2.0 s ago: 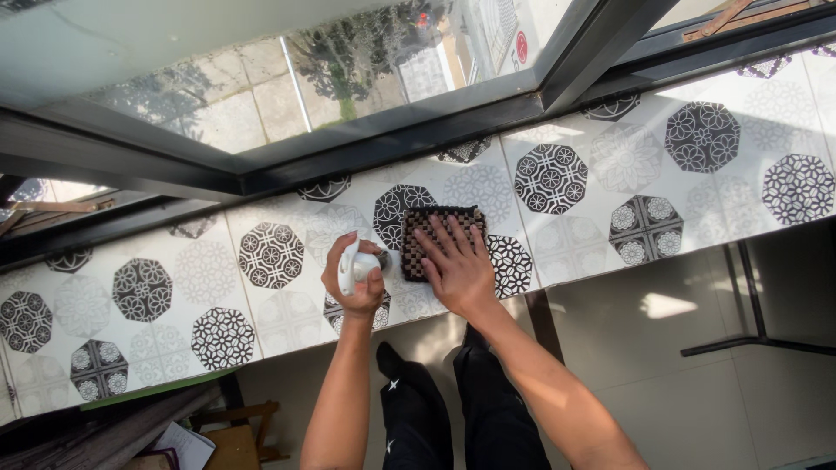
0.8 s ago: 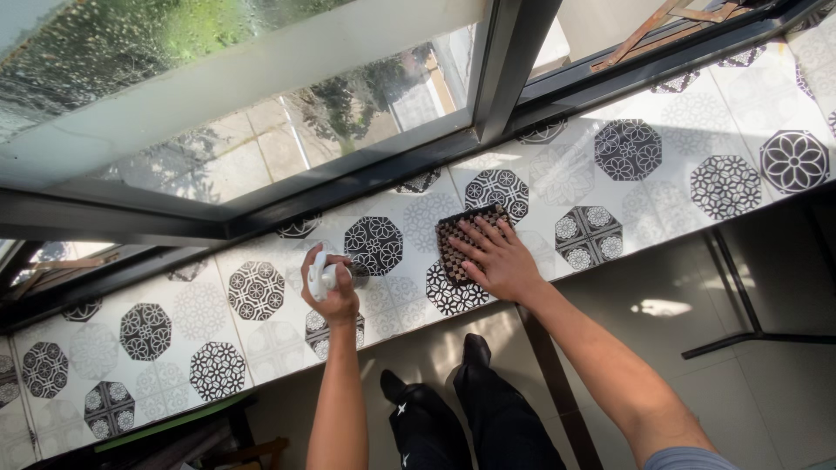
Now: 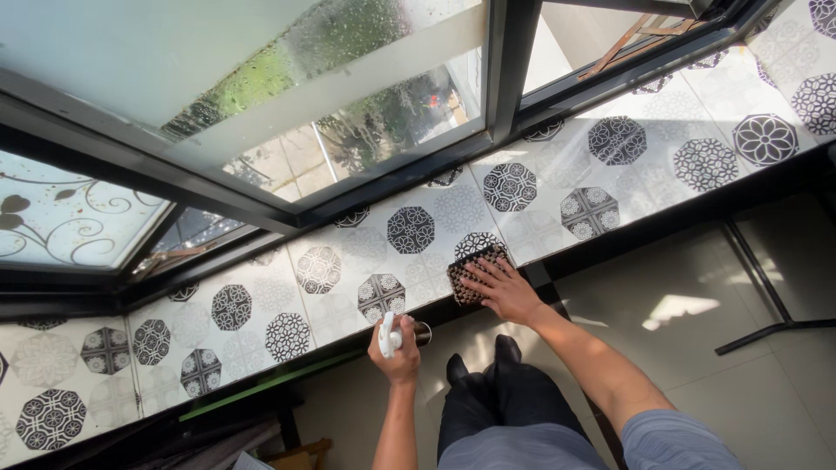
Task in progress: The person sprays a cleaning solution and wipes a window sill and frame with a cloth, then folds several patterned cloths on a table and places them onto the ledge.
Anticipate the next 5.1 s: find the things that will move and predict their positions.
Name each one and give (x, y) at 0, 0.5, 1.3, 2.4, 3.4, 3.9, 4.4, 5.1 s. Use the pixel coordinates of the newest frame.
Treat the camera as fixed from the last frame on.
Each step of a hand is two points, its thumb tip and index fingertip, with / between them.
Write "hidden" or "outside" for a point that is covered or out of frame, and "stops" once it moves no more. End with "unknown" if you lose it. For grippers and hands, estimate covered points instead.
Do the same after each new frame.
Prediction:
spray bottle with white trigger: (398, 334) (383, 363) (376, 361) (797, 405) outside outside outside outside
brown and black woven cloth: (479, 273) (483, 275) (473, 317) outside outside outside outside outside
left hand: (404, 316)/(405, 319) (394, 343)/(394, 348) (396, 343)/(393, 340) (830, 434)/(829, 409) outside outside outside outside
right hand: (483, 304)/(461, 278) (493, 281)/(473, 273) (489, 313)/(487, 291) outside outside outside outside outside

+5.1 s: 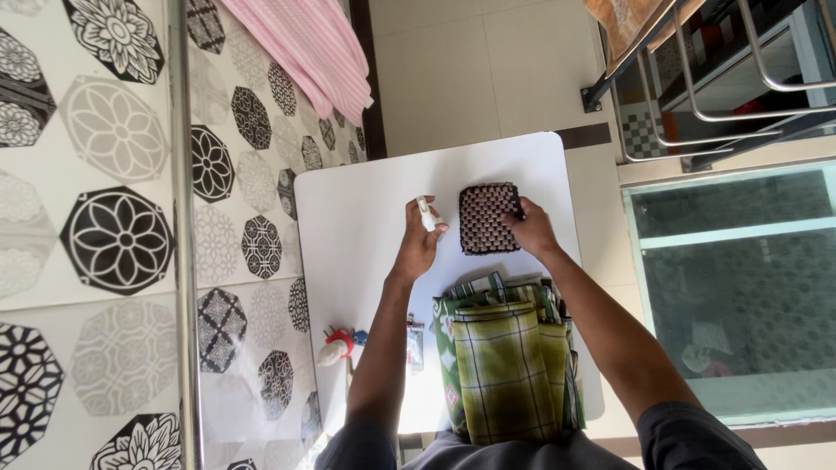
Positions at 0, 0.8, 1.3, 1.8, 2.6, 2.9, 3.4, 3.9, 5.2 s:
yellow-green plaid cloth: (507, 372) (507, 372) (507, 372) (507, 372) (507, 372) (505, 365) (520, 371) (499, 423) outside
left hand: (445, 226)/(432, 200) (453, 235)/(439, 203) (447, 259)/(413, 226) (470, 328)/(445, 298) (489, 400)/(444, 369) (494, 389)/(451, 358) (511, 402)/(483, 353) outside/(457, 434) outside
right hand: (504, 214)/(506, 204) (484, 248)/(477, 217) (497, 250)/(488, 225) (530, 283)/(527, 263) (545, 389)/(576, 353) (526, 383)/(563, 349) (536, 379)/(556, 351) (516, 423)/(532, 381) outside

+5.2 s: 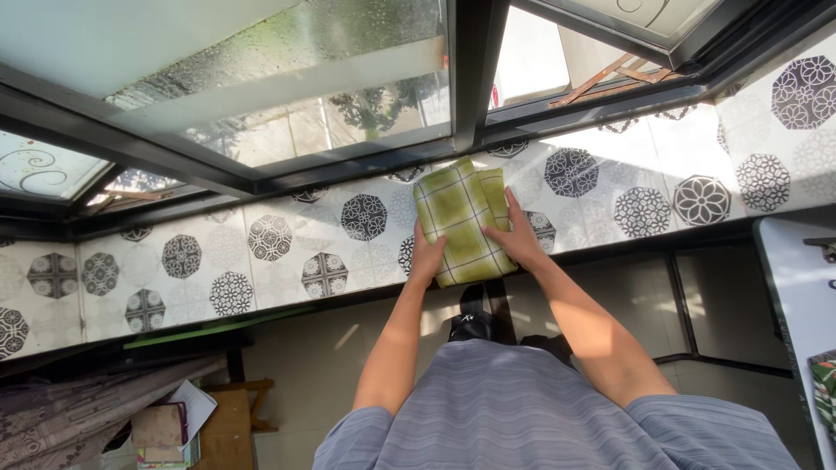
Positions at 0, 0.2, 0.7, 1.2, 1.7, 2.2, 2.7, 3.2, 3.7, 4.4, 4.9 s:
green and white patterned cloth: (824, 389) (824, 389) (824, 389) (824, 389) (824, 389) (824, 389) (820, 380) outside outside outside outside
left hand: (445, 239)/(423, 214) (449, 242)/(425, 217) (471, 239)/(457, 211) (651, 298)/(666, 255) outside outside (835, 380)/outside outside outside outside outside
right hand: (484, 230)/(506, 188) (476, 237)/(499, 194) (500, 245)/(510, 205) (656, 311)/(711, 284) outside outside outside outside outside outside outside

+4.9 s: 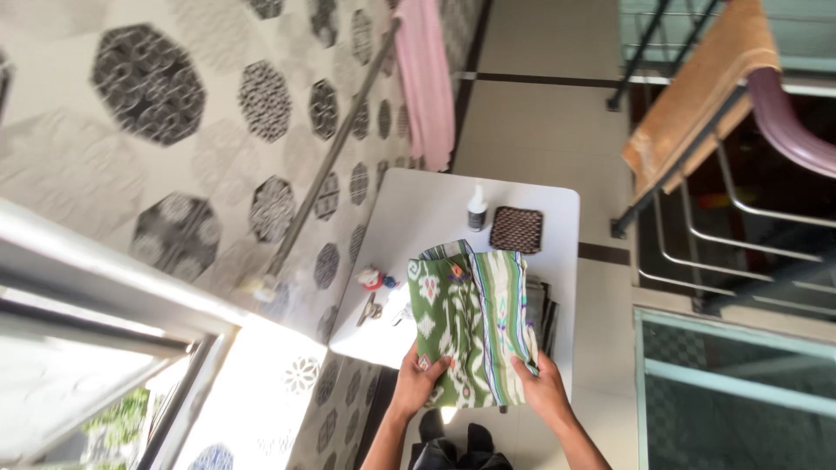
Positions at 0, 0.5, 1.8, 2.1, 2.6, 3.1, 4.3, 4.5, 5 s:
green and white patterned cloth: (472, 326) (353, 396) outside outside outside outside stops
left hand: (447, 360)/(443, 335) (349, 458)/(330, 434) outside outside outside outside outside/(418, 441) (453, 431)/(441, 391) (462, 353)/(442, 321)
right hand: (514, 358)/(513, 345) (415, 397)/(410, 385) outside outside outside outside outside/(491, 452) (492, 446)/(511, 408) (511, 358)/(542, 335)

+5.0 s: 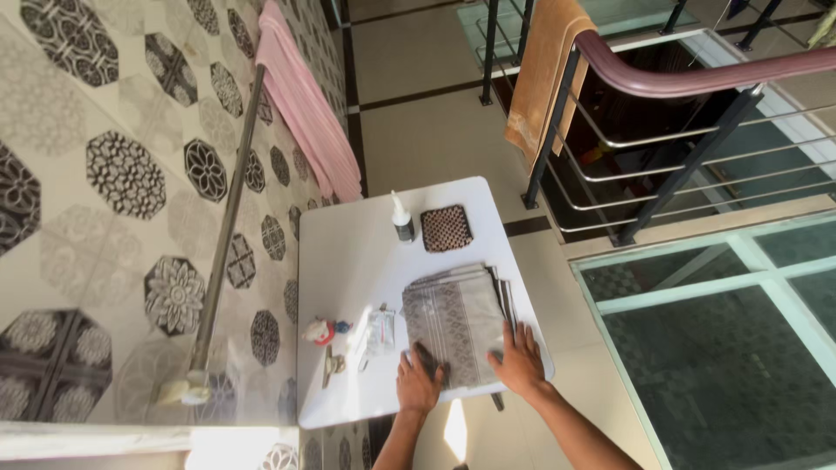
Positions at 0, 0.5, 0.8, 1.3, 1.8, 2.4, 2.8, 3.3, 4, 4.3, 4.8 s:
grey patterned cloth: (457, 329) (458, 335) (464, 337) (454, 367) outside outside outside outside outside stops
left hand: (442, 372)/(411, 348) (439, 346)/(413, 335) (442, 353)/(435, 338) (431, 404)/(421, 385) outside outside outside outside outside outside outside
right hand: (489, 356)/(509, 321) (486, 335)/(507, 321) (495, 343)/(500, 327) (493, 378)/(491, 357) outside outside outside outside outside outside outside

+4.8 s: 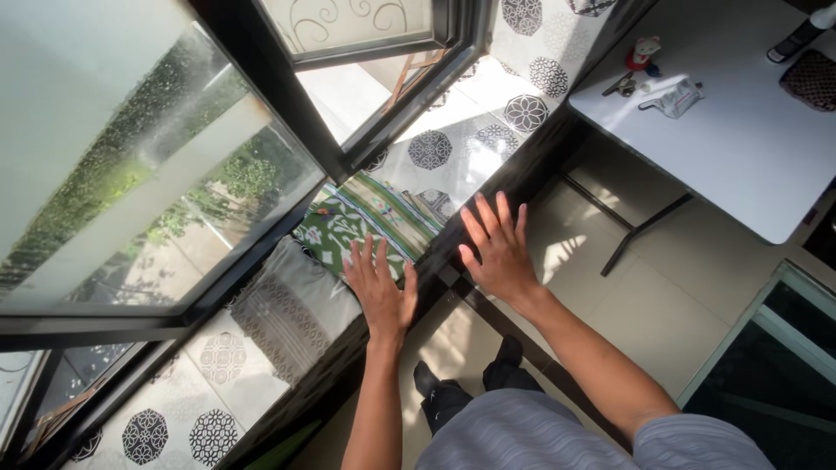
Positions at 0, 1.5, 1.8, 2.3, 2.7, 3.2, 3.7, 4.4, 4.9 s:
small red and white figurine: (643, 54) (643, 54) (643, 54) (640, 49) (659, 41) (714, 20) (660, 52) (479, 175) (400, 172)
left hand: (408, 263)/(381, 238) (646, 107)/(644, 78) (633, 100)/(626, 73) (626, 95)/(616, 78) (624, 99)/(613, 85) (630, 103)/(619, 77) (667, 65)/(660, 32) (499, 188)/(466, 174) (423, 203)/(395, 191)
right hand: (462, 248)/(464, 210) (661, 98)/(680, 71) (650, 74)/(668, 44) (643, 55)/(646, 36) (661, 48)/(666, 28) (718, 29)/(734, 4) (670, 58)/(674, 30) (493, 178)/(477, 160) (404, 174)/(393, 160)

